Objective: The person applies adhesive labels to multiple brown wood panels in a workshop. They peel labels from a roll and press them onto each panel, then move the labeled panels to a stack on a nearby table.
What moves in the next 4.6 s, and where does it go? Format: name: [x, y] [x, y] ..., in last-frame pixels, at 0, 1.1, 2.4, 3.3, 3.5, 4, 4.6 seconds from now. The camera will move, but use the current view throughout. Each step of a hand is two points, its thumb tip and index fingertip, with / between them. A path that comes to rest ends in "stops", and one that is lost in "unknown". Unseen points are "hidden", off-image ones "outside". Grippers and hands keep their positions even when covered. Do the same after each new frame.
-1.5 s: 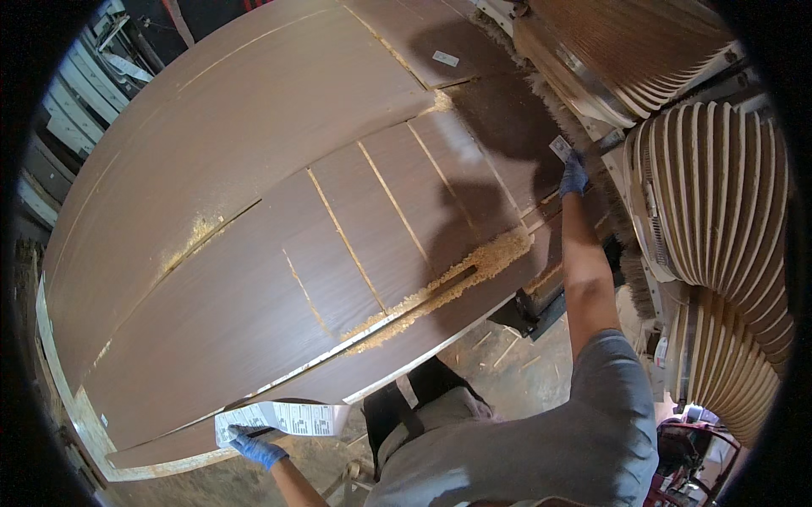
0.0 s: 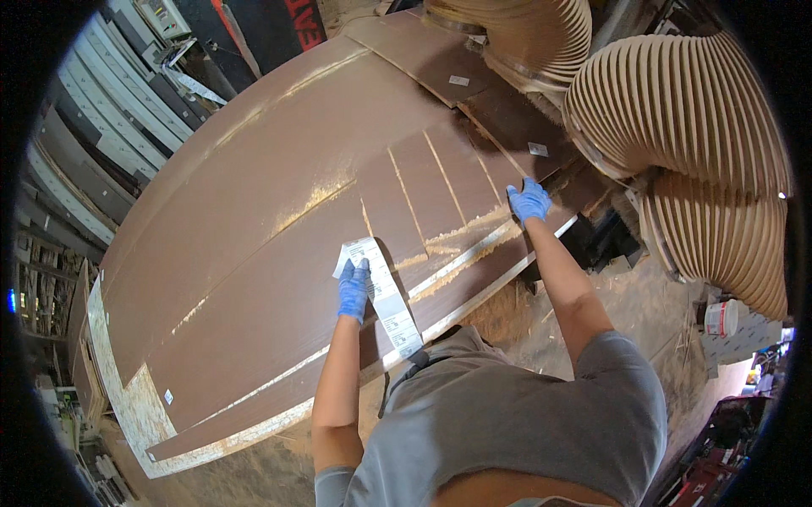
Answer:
white label backing strip: [384, 294] [349, 326] [352, 309] [341, 329] [316, 358] [330, 342] [334, 307]
white adhesive label: hidden hidden hidden [338, 287] [324, 276] stops
left hand: [366, 261]/[366, 255] [319, 319]/[312, 313] [354, 316]/[328, 298] [352, 352]/[342, 343] [323, 365]/[313, 360] [319, 336]/[308, 327] [348, 334]/[343, 331]
right hand: [511, 188]/[530, 179] [418, 226]/[418, 199] [376, 272]/[363, 269] [340, 290]/[337, 287] [329, 277]/[325, 268] [339, 335]/[324, 324] [357, 242]/[355, 238]

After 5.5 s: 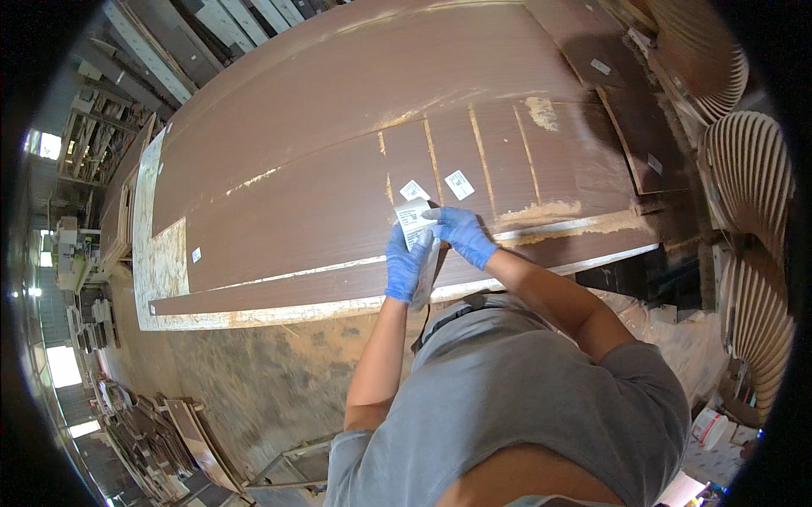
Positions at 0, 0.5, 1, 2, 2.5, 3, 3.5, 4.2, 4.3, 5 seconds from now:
white label backing strip: [417, 231] [423, 222] [416, 233] [452, 228] [450, 212] [365, 251] [408, 226] [444, 201] [428, 199] [439, 192]
narrow brown wood panel: [409, 167] [409, 167] [409, 167] [409, 167] [409, 167] [409, 167] [417, 172] [444, 155] [445, 156] [457, 157]
narrow brown wood panel: [549, 152] [549, 152] [549, 152] [549, 152] [549, 152] [547, 148] [541, 150] [491, 167] [497, 163] hidden
white adhesive label: hidden [510, 149] [511, 160] [514, 181] [514, 181] [514, 181] [514, 181] hidden hidden hidden
white adhesive label: hidden hidden hidden hidden [518, 166] [551, 169] [545, 166] [493, 183] [499, 179] hidden
left hand: [424, 231]/[418, 219] [423, 245]/[420, 242] [412, 230]/[410, 224] [454, 240]/[451, 235] [441, 251]/[439, 248] [343, 238]/[345, 230] [402, 205]/[402, 206] [442, 203]/[441, 203] [427, 205]/[428, 199] [442, 203]/[440, 191]
right hand: [430, 229]/[424, 217] [513, 153]/[512, 152] [487, 188]/[493, 169] [460, 216]/[454, 202] [533, 161]/[526, 163] [546, 184]/[559, 163] [549, 169]/[558, 157] [503, 172]/[515, 165] [506, 170]/[514, 162] [641, 181]/[633, 175]

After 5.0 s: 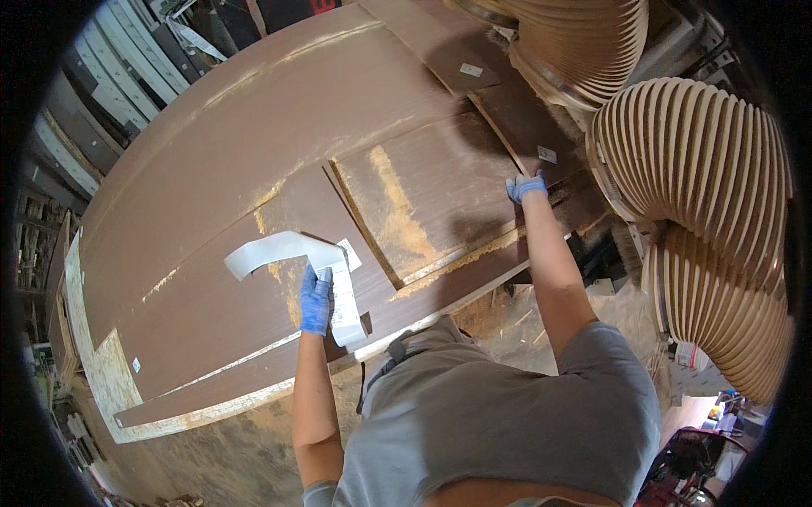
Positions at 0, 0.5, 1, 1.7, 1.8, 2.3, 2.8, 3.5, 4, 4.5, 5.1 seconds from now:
white label backing strip: [324, 260] [319, 263] [313, 252] [279, 367] [252, 397] outside outside outside outside outside outside
wide brown wood panel: [524, 134] [457, 180] [426, 176] [423, 211] [393, 226] [181, 424] outside [202, 498] outside outside outside
narrow brown wood panel: [324, 228] [327, 228] [306, 228] [233, 392] [216, 426] outside outside outside outside outside outside
white adhesive label: [547, 155] [460, 202] [406, 208] [431, 226] [415, 236] [210, 402] [176, 485] hidden hidden outside outside
left hand: [329, 271]/[325, 257] [323, 273]/[321, 261] [338, 261]/[337, 258] [282, 375]/[288, 350] [275, 401]/[276, 378] outside/[276, 500] outside outside outside outside outside
right hand: [537, 171]/[527, 168] [435, 252]/[433, 239] [385, 241]/[375, 242] [422, 234]/[406, 235] [417, 237]/[403, 235] [237, 383]/[236, 378] [179, 474]/[182, 468] [195, 469]/[197, 474] [188, 494]/[191, 498] outside outside

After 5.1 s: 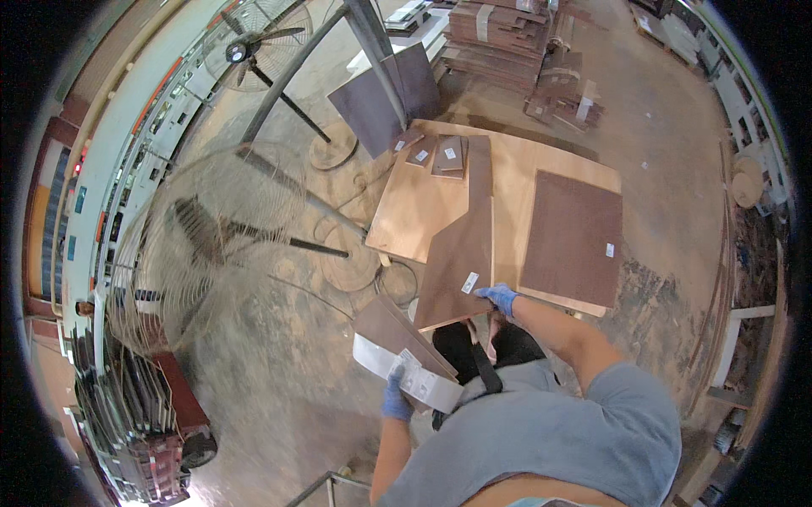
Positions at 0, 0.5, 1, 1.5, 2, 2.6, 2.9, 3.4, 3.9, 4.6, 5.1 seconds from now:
white label backing strip: [400, 371] [380, 295] [377, 236] [377, 214] [397, 230] [396, 230] [397, 228] [397, 228] [397, 227] [402, 180] [401, 164]
wide brown wood panel: [457, 270] [430, 230] [432, 221] stops
narrow brown wood panel: [400, 337] [388, 292] [388, 242] [386, 222] [410, 236] [414, 236] [414, 234] [418, 233] [416, 232] [418, 186] [420, 162]
small brown wood piece: [406, 139] [406, 139] [406, 139] [406, 139] [401, 142] [405, 145] [407, 143] [414, 138] [429, 150] hidden hidden
small brown wood piece: [422, 150] [422, 150] [422, 150] [422, 150] [422, 150] [396, 144] [379, 134] [379, 134] [379, 134] hidden hidden
white adhesive label: [469, 283] [442, 261] stops
left hand: [398, 369]/[408, 363] [385, 295]/[392, 299] [379, 236]/[385, 239] [380, 214]/[383, 216] [408, 232]/[407, 234] [409, 230]/[405, 232] [408, 229]/[405, 233] [410, 229]/[406, 231] [409, 228]/[405, 231] [401, 179]/[403, 181] [391, 153]/[391, 156]
right hand: [476, 292]/[477, 295] [447, 273]/[452, 273] [464, 236]/[475, 230] [440, 179]/[443, 165] [397, 160]/[399, 147] [415, 161]/[414, 154] [405, 157]/[405, 144] [414, 153]/[405, 143] [430, 171]/[424, 162] [478, 202]/[493, 193] [473, 200]/[489, 192]

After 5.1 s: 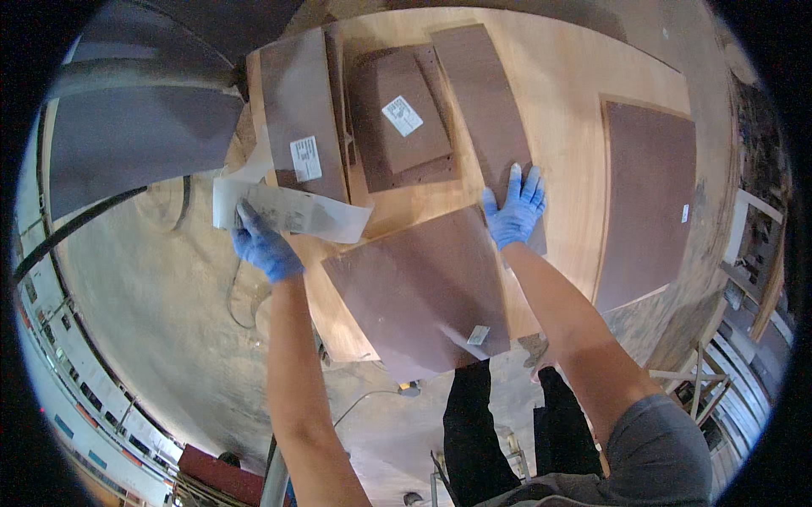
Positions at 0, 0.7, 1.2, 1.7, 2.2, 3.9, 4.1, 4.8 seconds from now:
white label backing strip: [285, 208] [437, 368] [635, 381] [657, 408] [638, 457] [626, 476] [637, 467] [633, 469]
left hand: [246, 208]/[250, 202] [449, 387]/[443, 368] [621, 414]/[611, 397] [663, 407]/[670, 396] [637, 459]/[639, 456] [630, 477]/[632, 474] [638, 470]/[641, 467] [640, 467]/[642, 465]
right hand: [486, 192]/[518, 167] [518, 254]/[526, 229] [619, 371]/[611, 363] [613, 447]/[605, 440] [569, 482]/[562, 475] [599, 498]/[598, 497] [599, 497]/[597, 495] [611, 485]/[620, 482]

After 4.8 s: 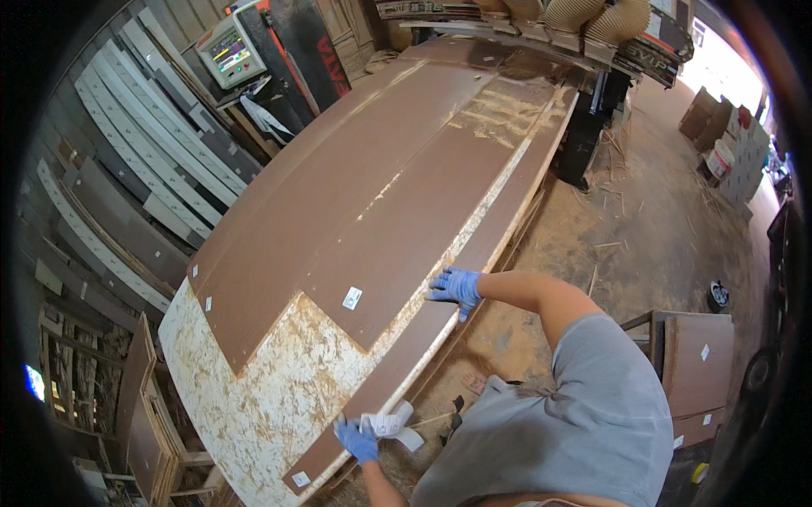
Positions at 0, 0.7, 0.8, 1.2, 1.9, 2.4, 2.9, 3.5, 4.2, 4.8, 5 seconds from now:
white label backing strip: [391, 425] outside outside outside outside outside outside outside outside [208, 479] [185, 463]
long brown wood strip: [438, 317] [319, 458] [300, 470] [287, 454] [235, 506] outside outside outside stops
left hand: [366, 420]/[360, 424] outside outside outside outside outside outside outside outside [199, 478]/[203, 480] [177, 459]/[180, 461]
right hand: [464, 317]/[429, 296] [313, 495]/[285, 475] outside/[257, 488] [316, 463]/[290, 436] [261, 503]/[238, 488] outside/[246, 496] outside outside outside [224, 486]/[230, 482] [198, 453]/[204, 450]

